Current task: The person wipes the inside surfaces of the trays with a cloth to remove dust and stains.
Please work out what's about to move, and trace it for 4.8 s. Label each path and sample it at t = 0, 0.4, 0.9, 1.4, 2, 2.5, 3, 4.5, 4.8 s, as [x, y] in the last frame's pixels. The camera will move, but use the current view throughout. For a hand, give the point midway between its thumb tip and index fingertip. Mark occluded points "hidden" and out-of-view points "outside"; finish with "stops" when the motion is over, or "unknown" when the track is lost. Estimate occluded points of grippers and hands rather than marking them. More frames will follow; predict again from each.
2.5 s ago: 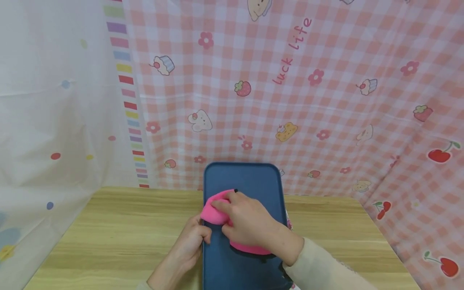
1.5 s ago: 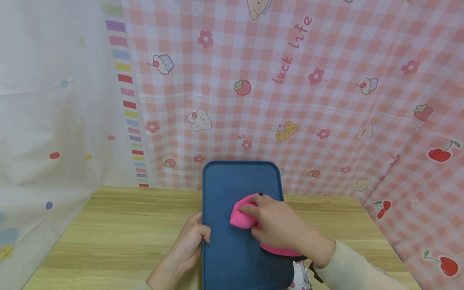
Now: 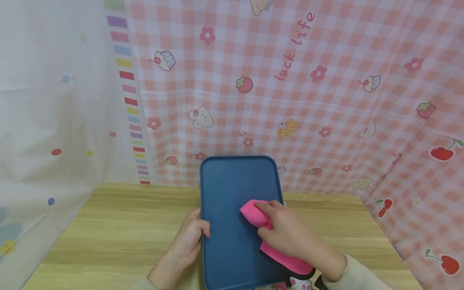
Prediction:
pink cloth with black trim: [275, 238] [260, 237] [245, 238] [240, 239] [244, 236] [261, 236] [279, 236] [254, 254] [246, 256]
right hand: [254, 212] [241, 212] [227, 217] [222, 220] [228, 227] [242, 227] [259, 223] [234, 240] [227, 243]

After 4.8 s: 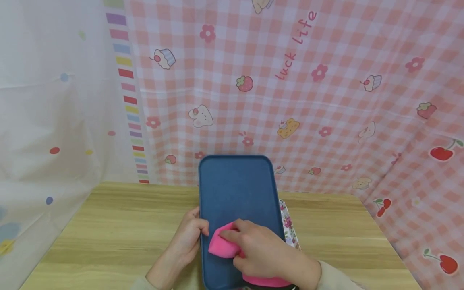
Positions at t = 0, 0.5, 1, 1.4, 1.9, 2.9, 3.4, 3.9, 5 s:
pink cloth with black trim: [246, 255] [242, 258] [260, 255] [276, 252] [285, 255] [280, 270] [254, 274] [234, 276] [242, 245]
right hand: [227, 243] [223, 250] [240, 246] [254, 240] [265, 240] [267, 266] [241, 272] [219, 283] [220, 245]

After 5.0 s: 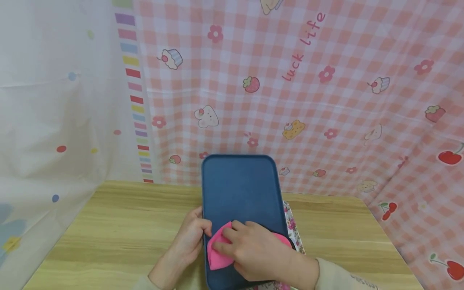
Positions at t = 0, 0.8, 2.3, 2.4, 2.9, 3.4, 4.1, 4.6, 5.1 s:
pink cloth with black trim: [246, 246] [248, 220] [239, 184] [241, 185] [248, 192] [255, 217] [260, 258] [251, 276] [253, 273]
right hand: [224, 245] [226, 219] [224, 168] [226, 168] [233, 175] [236, 203] [240, 243] [240, 271] [241, 263]

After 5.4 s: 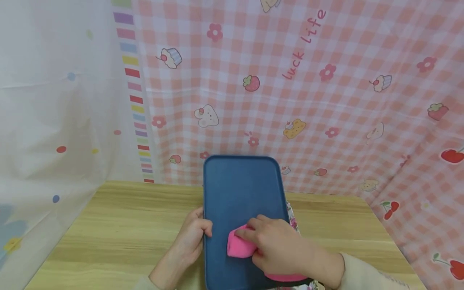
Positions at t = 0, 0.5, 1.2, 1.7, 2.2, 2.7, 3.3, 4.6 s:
pink cloth with black trim: [264, 253] [262, 223] [262, 191] [273, 186] [278, 192] [277, 212] [283, 235] [283, 270]
right hand: [243, 240] [242, 209] [246, 175] [257, 166] [261, 174] [259, 194] [264, 217] [269, 263]

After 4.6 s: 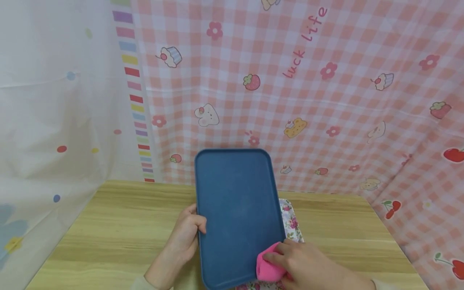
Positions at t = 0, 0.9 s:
pink cloth with black trim: [283, 270] [294, 268]
right hand: [270, 263] [284, 265]

